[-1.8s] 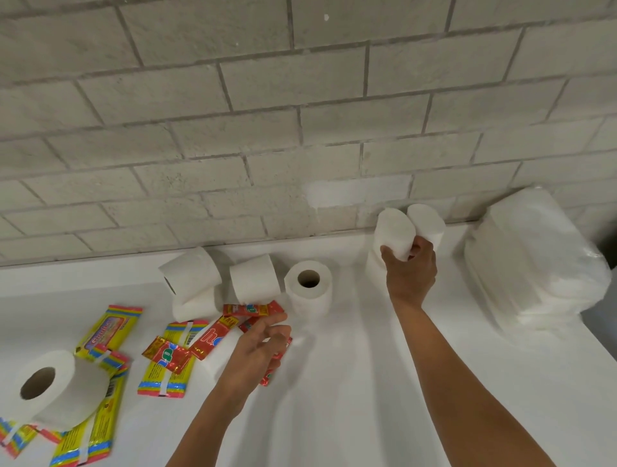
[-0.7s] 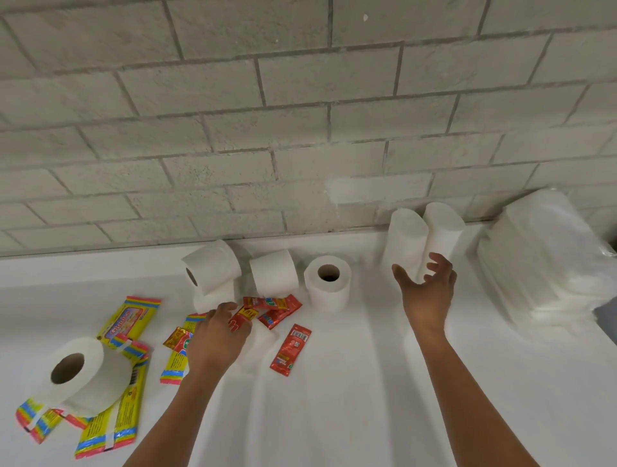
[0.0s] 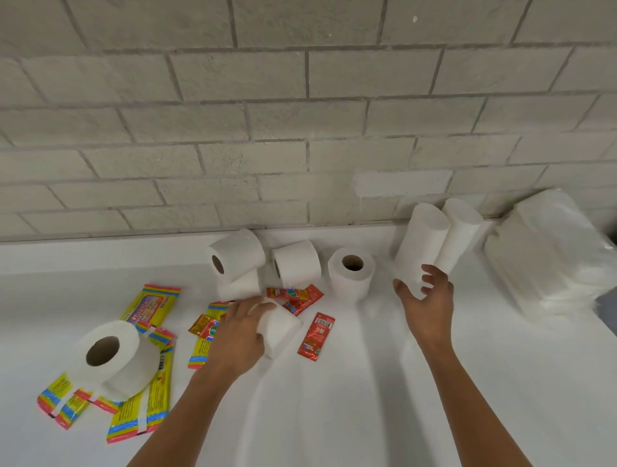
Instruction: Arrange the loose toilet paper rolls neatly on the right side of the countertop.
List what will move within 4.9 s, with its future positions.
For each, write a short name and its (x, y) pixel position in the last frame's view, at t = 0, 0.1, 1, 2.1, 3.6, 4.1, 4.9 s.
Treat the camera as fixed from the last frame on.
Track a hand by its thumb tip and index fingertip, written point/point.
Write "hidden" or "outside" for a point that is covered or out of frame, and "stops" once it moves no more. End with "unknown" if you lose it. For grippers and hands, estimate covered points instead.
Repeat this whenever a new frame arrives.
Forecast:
coreless white toilet paper roll: (276, 327) (276, 329) (320, 318) (501, 271) (483, 254) (474, 259) (474, 259)
toilet paper roll with cardboard core: (236, 255) (236, 255) (236, 255) (236, 255) (236, 255) (236, 255) (223, 250)
left hand: (254, 335)/(269, 301) (259, 347)/(278, 307) (317, 333)/(307, 295) (404, 336)/(402, 309) (351, 316)/(356, 299) (266, 294)/(263, 276) (234, 298)/(239, 275)
right hand: (396, 279)/(423, 265) (391, 285)/(414, 270) (361, 334)/(373, 307) (484, 282)/(505, 278) (470, 282)/(495, 269) (444, 304)/(459, 288) (406, 322)/(421, 302)

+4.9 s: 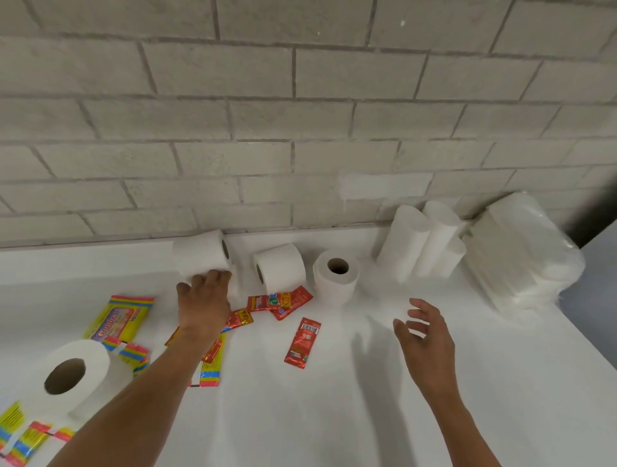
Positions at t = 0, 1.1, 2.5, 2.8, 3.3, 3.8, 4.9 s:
coreless white toilet paper roll: (224, 287) (229, 274) (396, 308) (449, 305) (485, 228) (472, 217) (467, 222)
toilet paper roll with cardboard core: (202, 254) (197, 246) (158, 279) stops
left hand: (216, 305)/(221, 281) (224, 292)/(224, 269) (404, 312)/(394, 276) (432, 307)/(432, 283) (377, 326)/(384, 312) (355, 334)/(362, 322) (347, 291)/(343, 276)
right hand: (397, 322)/(410, 302) (404, 340)/(413, 323) (423, 320)/(411, 284) (471, 318)/(463, 286) (481, 237)/(503, 230) (463, 226)/(487, 222) (459, 265)/(485, 244)

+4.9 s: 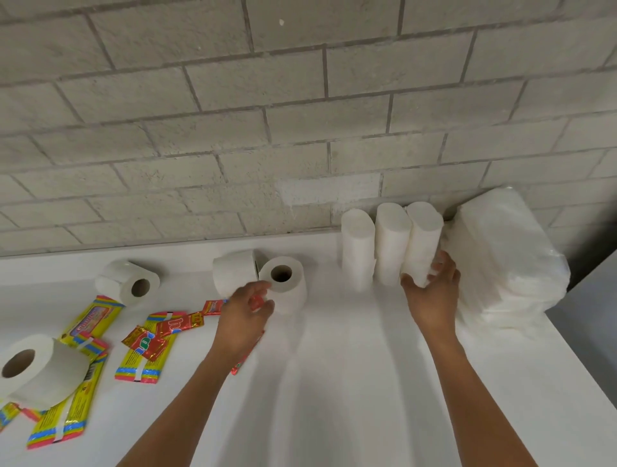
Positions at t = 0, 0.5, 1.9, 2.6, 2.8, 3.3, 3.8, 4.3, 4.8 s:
toilet paper roll with cardboard core: (235, 272) (239, 269) (226, 262) (217, 266) (218, 269) (210, 268) (205, 277) stops
toilet paper roll with cardboard core: (283, 284) (283, 284) (283, 284) (283, 284) (283, 284) (283, 284) (277, 282) (283, 281) (243, 280)
left hand: (271, 301)/(270, 285) (250, 286)/(244, 247) (240, 281)/(205, 246) (180, 322)/(162, 291) (174, 325)/(158, 294) (177, 329)/(167, 297) (188, 325)/(182, 297) (208, 324)/(207, 297) (229, 315)/(203, 267)
right hand: (403, 276)/(438, 252) (327, 307)/(348, 273) (200, 276)/(226, 235) (204, 276)/(230, 241) (205, 281)/(232, 247) (203, 290)/(239, 250) (265, 284)/(277, 263) (262, 291)/(296, 259) (219, 292)/(256, 249)

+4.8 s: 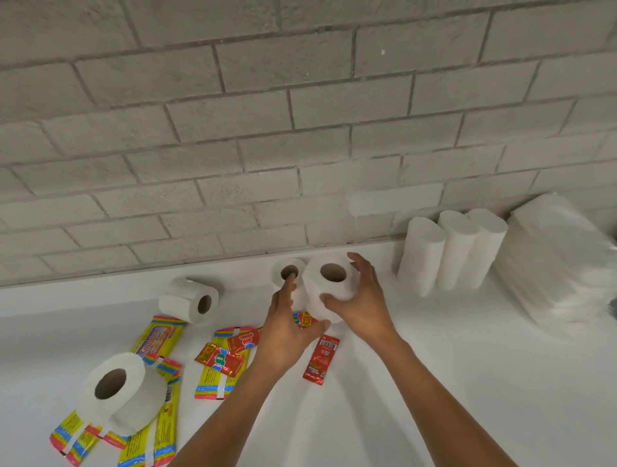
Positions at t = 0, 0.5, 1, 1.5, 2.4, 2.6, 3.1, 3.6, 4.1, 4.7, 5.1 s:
toilet paper roll with cardboard core: (189, 300) (189, 300) (189, 300) (189, 300) (175, 288) (174, 293) (188, 292) (233, 299) (284, 324) (330, 278) (328, 274)
toilet paper roll with cardboard core: (330, 287) (295, 280) (287, 256) stops
left hand: (329, 319)/(294, 275) (315, 296)/(282, 260) (306, 263)/(272, 241) (306, 273)/(273, 251) (188, 281)/(166, 283) (179, 288)/(155, 294) (200, 289)/(166, 299) (245, 300)/(212, 286) (296, 341)/(267, 303) (177, 344)/(157, 323) (161, 380)/(112, 352)
right hand: (319, 297)/(348, 255) (302, 301)/(327, 264) (359, 302)/(375, 285) (355, 311)/(371, 296) (340, 320)/(355, 304) (337, 321)/(352, 306) (326, 323)/(341, 309) (277, 314)/(288, 294) (284, 330)/(293, 295) (323, 283)/(336, 261) (317, 281)/(344, 260)

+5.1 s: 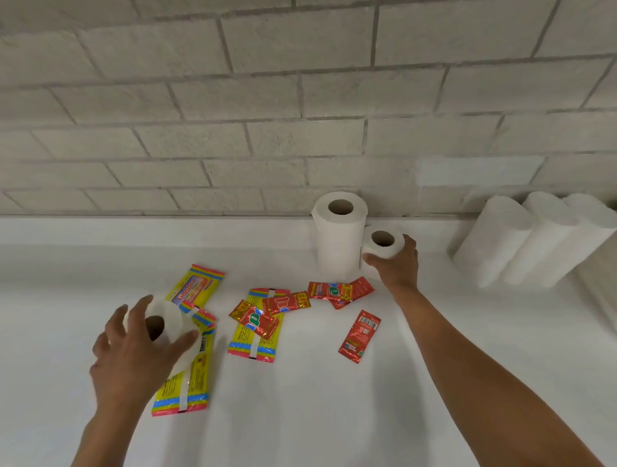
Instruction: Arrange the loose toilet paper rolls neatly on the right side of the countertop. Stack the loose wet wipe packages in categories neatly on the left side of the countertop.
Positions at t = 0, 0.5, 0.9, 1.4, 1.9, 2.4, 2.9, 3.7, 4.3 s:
toilet paper roll with cardboard core: (164, 336) (168, 330) (239, 306) (347, 295) (395, 256) (400, 216) (390, 220) stops
left hand: (197, 334)/(149, 299) (191, 336)/(158, 305) (259, 315)/(230, 272) (367, 325)/(340, 255) (349, 292)/(322, 240) (305, 301)/(280, 260) (289, 309)/(270, 272) (279, 322)/(272, 296) (271, 365)/(262, 340)
right hand: (362, 254)/(394, 234) (372, 270)/(411, 248) (333, 307)/(344, 271) (328, 337)/(346, 275) (376, 278)/(408, 238) (383, 231)/(419, 206) (371, 235)/(408, 209) (368, 257)/(420, 233) (356, 330)/(383, 297)

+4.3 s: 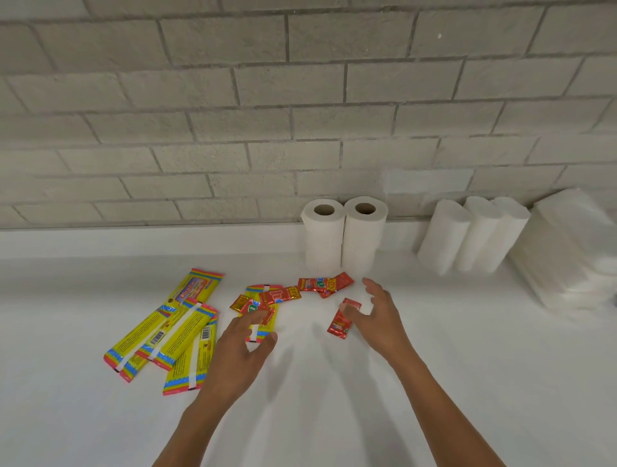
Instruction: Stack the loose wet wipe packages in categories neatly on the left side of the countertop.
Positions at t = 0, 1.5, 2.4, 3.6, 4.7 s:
yellow wet wipe package: (260, 316) (260, 316) (259, 325) (257, 271) (263, 267)
red and gold wet wipe sachet: (250, 307) (243, 308) (222, 321) stops
left hand: (274, 334)/(267, 312) (245, 303)/(248, 288) (249, 290)/(256, 290) (232, 303)/(240, 298) (196, 287)/(184, 276)
right hand: (343, 303)/(362, 278) (268, 317)/(276, 300) (275, 306)/(282, 294) (268, 281)/(278, 267) (280, 267)/(286, 257)

